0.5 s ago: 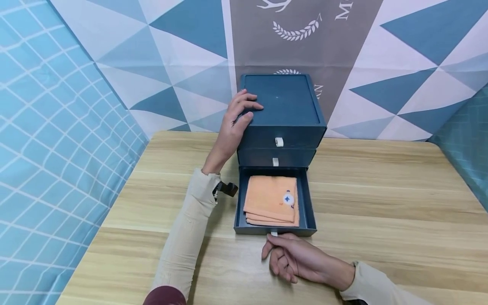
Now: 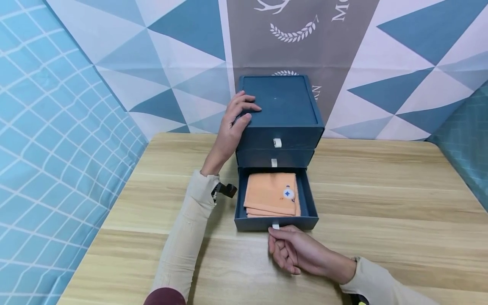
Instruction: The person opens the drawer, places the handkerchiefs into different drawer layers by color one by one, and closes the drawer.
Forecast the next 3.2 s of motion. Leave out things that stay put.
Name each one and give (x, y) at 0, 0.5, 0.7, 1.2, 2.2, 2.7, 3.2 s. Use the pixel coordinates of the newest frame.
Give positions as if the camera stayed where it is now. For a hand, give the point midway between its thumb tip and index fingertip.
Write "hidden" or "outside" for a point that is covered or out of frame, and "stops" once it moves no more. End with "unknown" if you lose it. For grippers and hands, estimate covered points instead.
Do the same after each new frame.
dark blue drawer with white pull tab: (276, 202) (275, 197) (274, 194) (274, 190) (272, 181) (272, 176) (272, 174)
right hand: (266, 242) (268, 234) (268, 229) (266, 222) (264, 202) (264, 192) (263, 188)

